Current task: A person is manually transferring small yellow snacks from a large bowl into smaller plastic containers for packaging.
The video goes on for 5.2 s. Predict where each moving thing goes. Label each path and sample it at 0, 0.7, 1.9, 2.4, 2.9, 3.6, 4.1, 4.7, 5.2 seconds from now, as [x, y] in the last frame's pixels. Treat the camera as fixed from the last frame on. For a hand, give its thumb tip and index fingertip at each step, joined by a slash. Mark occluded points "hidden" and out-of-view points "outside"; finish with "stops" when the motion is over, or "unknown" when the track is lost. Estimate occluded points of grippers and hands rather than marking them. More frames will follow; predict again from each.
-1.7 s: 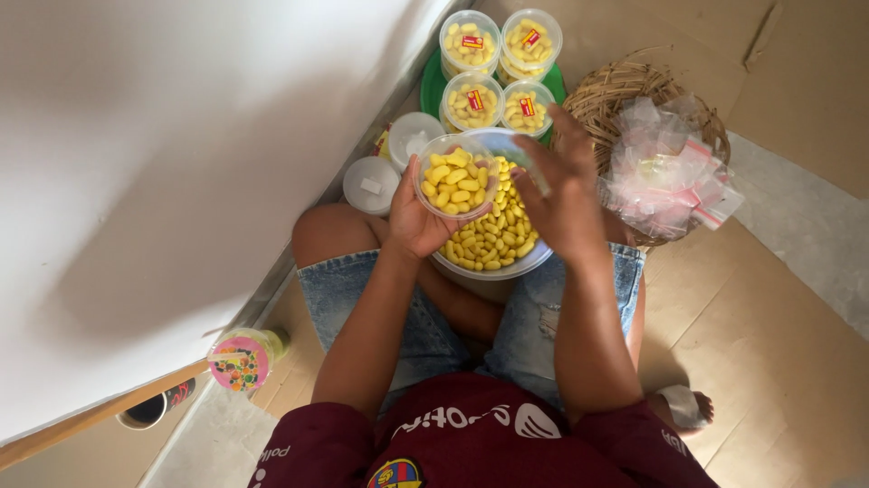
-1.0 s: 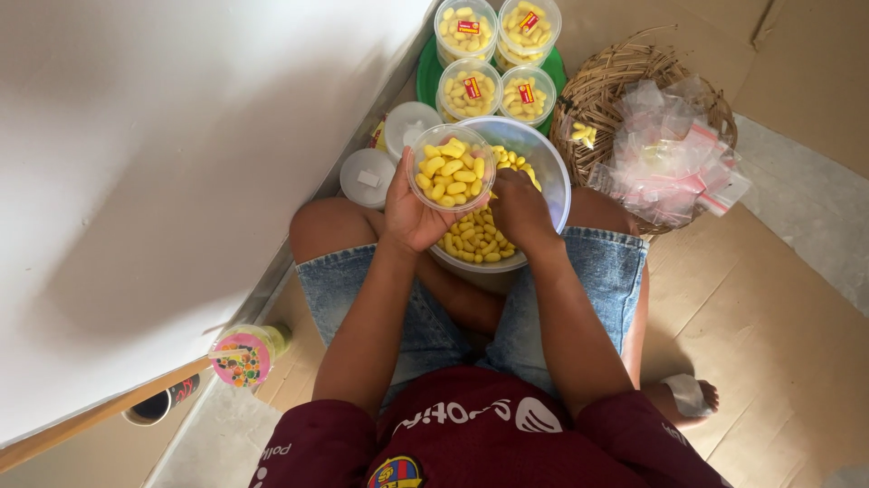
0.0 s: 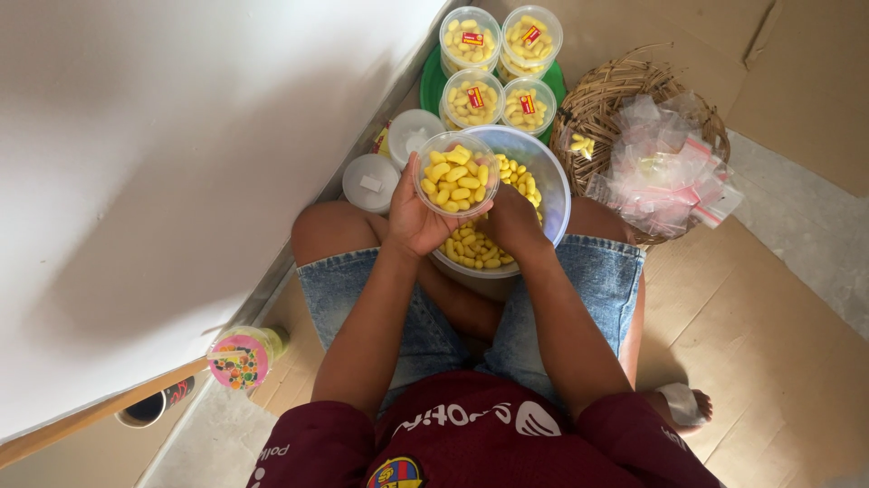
right hand: [478, 224]/[485, 184] [485, 224]/[489, 199] [510, 200]/[509, 177] [485, 181]/[480, 155] [483, 179]/[482, 164] [459, 196]/[457, 186] [446, 196]/[445, 173] [456, 202]/[472, 171] [461, 201]/[481, 161]

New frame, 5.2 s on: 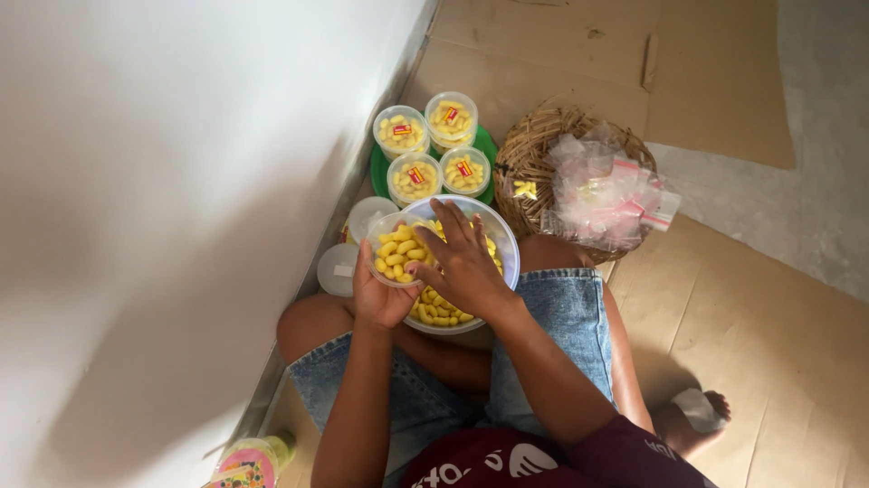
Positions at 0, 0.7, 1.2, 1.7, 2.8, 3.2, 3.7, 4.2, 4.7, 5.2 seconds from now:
right hand: [412, 270]/[420, 231] [453, 289]/[447, 262] [453, 265]/[451, 253] [457, 258]/[452, 255] [425, 258]/[413, 252] [426, 258]/[412, 253] [424, 259]/[410, 249] [424, 258]/[408, 246] [404, 265]/[402, 248] [453, 233]/[447, 208]

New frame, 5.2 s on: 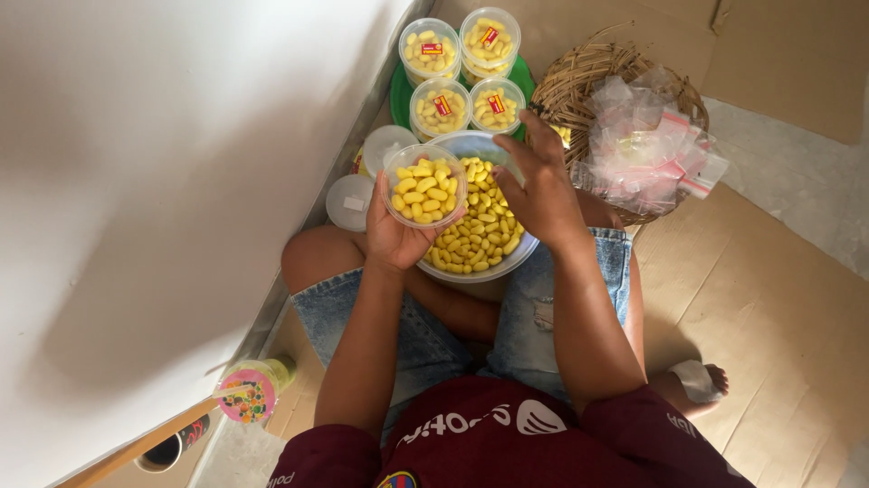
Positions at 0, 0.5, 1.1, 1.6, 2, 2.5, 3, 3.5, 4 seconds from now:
right hand: [497, 170]/[495, 140] [490, 210]/[478, 205] [485, 235]/[477, 220] [480, 238]/[480, 222] [478, 242]/[474, 229] [502, 201]/[488, 181] [458, 195]/[444, 180] [452, 173]/[433, 154] [461, 211]/[446, 197]

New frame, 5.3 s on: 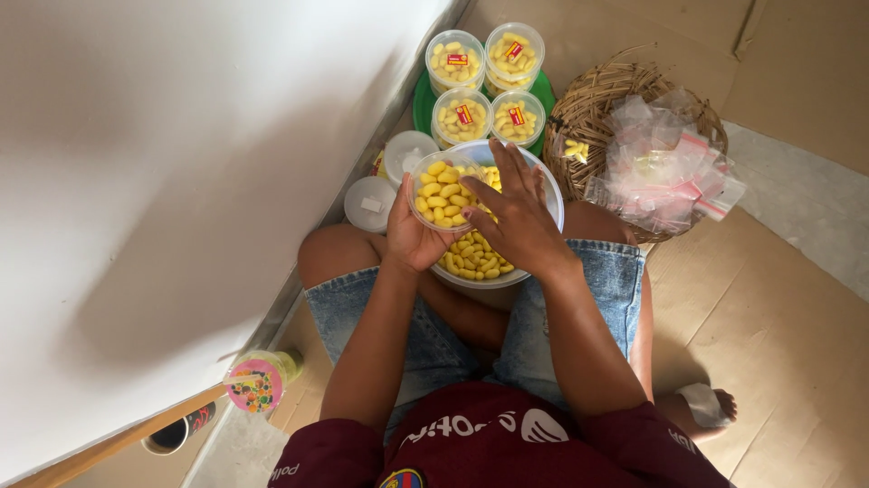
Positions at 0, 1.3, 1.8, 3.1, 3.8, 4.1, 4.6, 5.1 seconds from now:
right hand: [465, 210]/[464, 184] [497, 231]/[494, 231] [499, 225]/[498, 227] [481, 181]/[467, 163] [491, 192]/[483, 191] [482, 190]/[472, 182] [470, 189]/[456, 169] [489, 167]/[503, 124]

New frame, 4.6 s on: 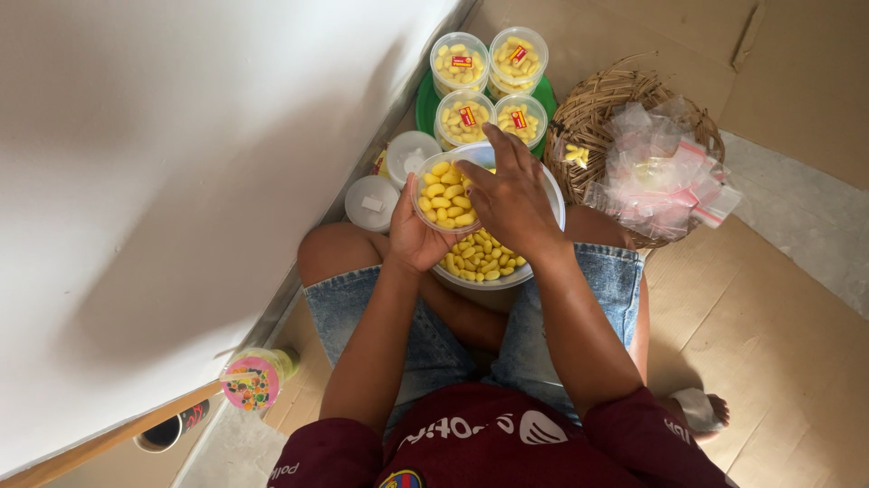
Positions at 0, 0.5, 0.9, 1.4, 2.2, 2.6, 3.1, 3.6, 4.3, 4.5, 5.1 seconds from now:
clear plastic tub of yellow snacks: [451, 194] [459, 194] [480, 202] [498, 197] [505, 210] [500, 210] [490, 210] [499, 211] [473, 197] [472, 208] [472, 224]
clear round lid with red label: [372, 202] [372, 202] [372, 202] [378, 202] [387, 202] [385, 195] [480, 203] [503, 208] [476, 194] [474, 205] [474, 222]
left hand: [405, 169]/[456, 166] [413, 171]/[464, 168] [434, 185]/[462, 181] [391, 154]/[388, 134] [380, 231]/[378, 174] [383, 222]/[372, 155] [507, 241]/[439, 197] [506, 250]/[465, 210] [462, 207]/[428, 179] [461, 211]/[426, 181] [451, 206]/[430, 178]
right hand: [475, 191]/[462, 170] [496, 169]/[511, 127] [535, 189]/[514, 161] [544, 195]/[519, 160] [554, 197]/[523, 172] [550, 197]/[519, 174] [539, 197]/[507, 178] [515, 212]/[518, 175] [507, 194]/[505, 171] [498, 196]/[496, 176] [491, 207]/[484, 185]

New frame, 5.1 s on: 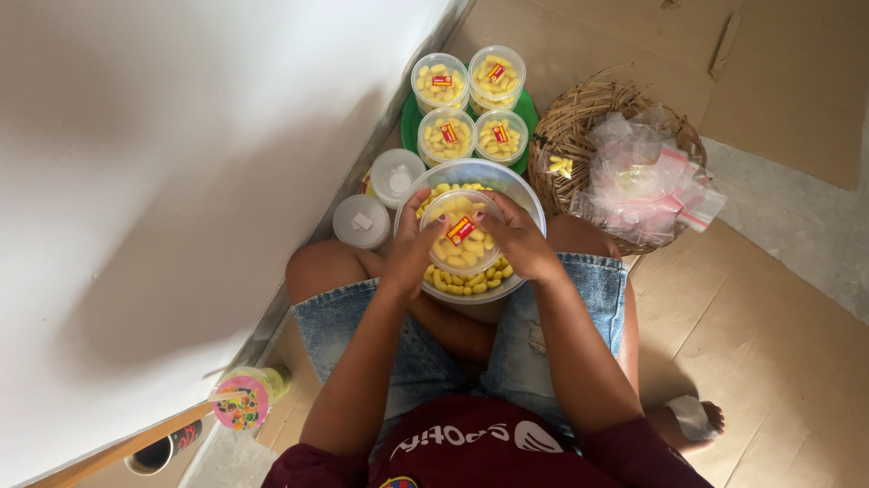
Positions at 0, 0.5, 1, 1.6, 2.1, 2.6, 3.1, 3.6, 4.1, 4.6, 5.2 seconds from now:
clear plastic tub of yellow snacks: [460, 233] [457, 225] [453, 220] [455, 232] [449, 211] [447, 225] [448, 220] [452, 214] [453, 231] [450, 228] [547, 126]
clear round lid with red label: [460, 230] [457, 223] [453, 218] [455, 231] [449, 210] [447, 222] [448, 217] [452, 213] [451, 229] [450, 226] [547, 123]
left hand: [439, 217]/[418, 190] [430, 211]/[414, 188] [433, 213]/[406, 189] [439, 223]/[417, 196] [423, 216]/[395, 197] [429, 218]/[403, 196] [427, 214]/[404, 194] [425, 218]/[401, 200] [433, 217]/[415, 197] [427, 212]/[403, 194] [285, 239]/[336, 216]
right hand: [477, 215]/[470, 195] [470, 215]/[468, 188] [468, 221]/[472, 187] [467, 226]/[464, 192] [468, 211]/[470, 179] [463, 222]/[461, 187] [467, 216]/[464, 182] [464, 216]/[467, 182] [460, 231]/[461, 191] [460, 232]/[462, 189] [568, 118]/[567, 115]

